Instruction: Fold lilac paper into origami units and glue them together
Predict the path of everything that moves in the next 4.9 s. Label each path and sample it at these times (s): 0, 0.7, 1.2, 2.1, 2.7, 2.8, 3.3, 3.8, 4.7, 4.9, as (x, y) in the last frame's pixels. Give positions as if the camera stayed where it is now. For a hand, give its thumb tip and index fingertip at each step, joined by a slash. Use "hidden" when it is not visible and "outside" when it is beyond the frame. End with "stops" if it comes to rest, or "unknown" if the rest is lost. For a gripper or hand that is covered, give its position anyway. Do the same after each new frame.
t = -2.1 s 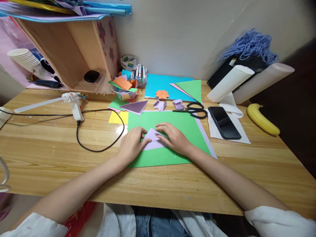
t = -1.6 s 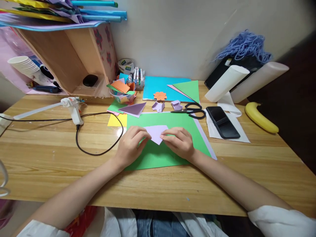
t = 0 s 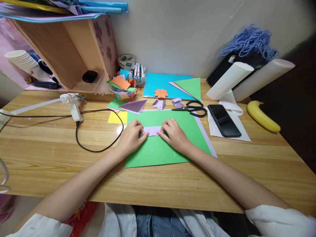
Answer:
folded lilac paper: (153, 131) (154, 132) (155, 132) (156, 137) (155, 143) (155, 143) (156, 145) (157, 147) stops
left hand: (148, 133)/(144, 136) (147, 133)/(156, 129) (142, 134)/(157, 131) (153, 136)/(154, 137) (155, 136)/(157, 141) (156, 137)/(157, 140) (157, 138)/(156, 142) (158, 141)/(157, 144) stops
right hand: (158, 133)/(162, 133) (159, 137)/(157, 139) (161, 136)/(164, 140) (162, 134)/(160, 135) (160, 137)/(159, 137) (160, 138)/(159, 137) (160, 137)/(160, 141) (158, 138)/(161, 144) (157, 139)/(161, 145) (157, 140)/(159, 143)

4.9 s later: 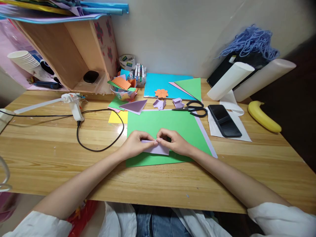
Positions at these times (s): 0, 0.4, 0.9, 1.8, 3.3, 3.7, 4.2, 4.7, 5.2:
folded lilac paper: (157, 148) (155, 144) (155, 145) (155, 138) (156, 144) (155, 147) (151, 145) (151, 143) (150, 139)
left hand: (158, 143)/(156, 145) (158, 139)/(155, 141) (159, 140)/(156, 143) (151, 130)/(153, 129) (157, 139)/(154, 139) (157, 141)/(154, 142) (155, 140)/(154, 141) (154, 138)/(153, 139) (155, 132)/(151, 133)
right hand: (157, 140)/(159, 143) (159, 137)/(159, 139) (158, 139)/(160, 141) (159, 134)/(161, 135) (157, 138)/(158, 140) (158, 141)/(159, 141) (157, 141)/(158, 141) (158, 138)/(158, 140) (156, 139)/(157, 139)

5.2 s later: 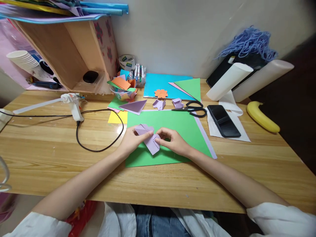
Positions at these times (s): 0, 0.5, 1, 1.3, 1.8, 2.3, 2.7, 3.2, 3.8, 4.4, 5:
folded lilac paper: (149, 139) (153, 140) (153, 142) (154, 145) (153, 148) (154, 148) (155, 148) (154, 144) (153, 144) stops
left hand: (154, 133)/(151, 133) (154, 135)/(152, 134) (154, 136)/(152, 139) (155, 138)/(153, 140) (156, 139)/(153, 143) (156, 140)/(154, 144) (156, 140)/(154, 143) (156, 141)/(154, 140) (157, 140)/(153, 133) (156, 141)/(153, 132) (155, 141)/(152, 131)
right hand: (156, 140)/(156, 139) (157, 137)/(159, 137) (158, 133)/(158, 137) (158, 136)/(159, 140) (157, 143)/(157, 144) (157, 143)/(158, 144) (157, 141)/(159, 143) (156, 140)/(159, 139) (158, 139)/(158, 141) (156, 140)/(160, 141) (156, 142)/(158, 142)

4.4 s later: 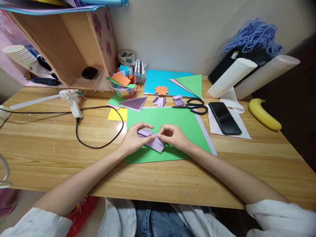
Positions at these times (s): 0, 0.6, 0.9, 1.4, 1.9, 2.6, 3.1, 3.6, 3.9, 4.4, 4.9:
folded lilac paper: (153, 142) (152, 142) (151, 142) (152, 141) (153, 138) (155, 142) (157, 145) (156, 147) (157, 148) (155, 152) (156, 152)
left hand: (156, 138)/(153, 129) (155, 138)/(152, 129) (154, 138)/(153, 129) (155, 137)/(152, 128) (153, 131)/(152, 130) (152, 131)/(150, 138) (153, 137)/(151, 141) (152, 138)/(151, 142) (152, 141)/(151, 142) (154, 146)/(153, 146) (153, 146)/(152, 146)
right hand: (156, 137)/(160, 138) (156, 139)/(158, 139) (156, 139)/(158, 140) (157, 140)/(158, 140) (156, 136)/(160, 135) (155, 138)/(158, 138) (156, 140)/(158, 140) (156, 143)/(158, 142) (155, 144)/(158, 143) (155, 146)/(156, 146) (154, 145)/(156, 146)

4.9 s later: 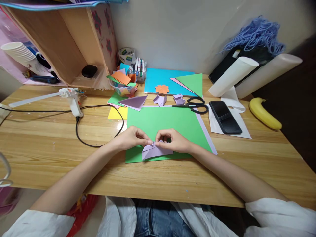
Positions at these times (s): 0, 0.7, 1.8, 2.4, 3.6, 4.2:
folded lilac paper: (156, 151) (155, 148) (155, 150) (155, 145) (155, 132) (156, 144)
left hand: (153, 144)/(152, 145) (155, 141)/(153, 144) (154, 143)/(152, 145) (151, 141)/(154, 140) (152, 131)/(150, 131) (155, 136)/(155, 143)
right hand: (155, 144)/(157, 145) (155, 143)/(156, 143) (155, 143)/(156, 145) (155, 140)/(158, 141) (160, 128)/(161, 129) (156, 135)/(153, 133)

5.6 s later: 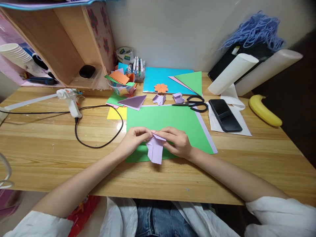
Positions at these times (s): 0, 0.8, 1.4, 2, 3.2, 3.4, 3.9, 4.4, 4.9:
folded lilac paper: (156, 147) (153, 147) (150, 137) (149, 137) (152, 146) (151, 145) (153, 140) (162, 144) (160, 138)
left hand: (154, 134)/(154, 139) (152, 132)/(153, 136) (153, 130)/(152, 131) (155, 134)/(152, 126) (158, 139)/(160, 127) (157, 139)/(159, 126) (159, 136)/(157, 129) (158, 136)/(156, 141) (152, 132)/(150, 138)
right hand: (162, 140)/(151, 133) (162, 140)/(150, 132) (161, 130)/(155, 130) (158, 132)/(160, 134) (157, 136)/(157, 138) (158, 134)/(158, 137) (158, 133)/(161, 135) (159, 134)/(162, 136) (164, 125)/(165, 127)

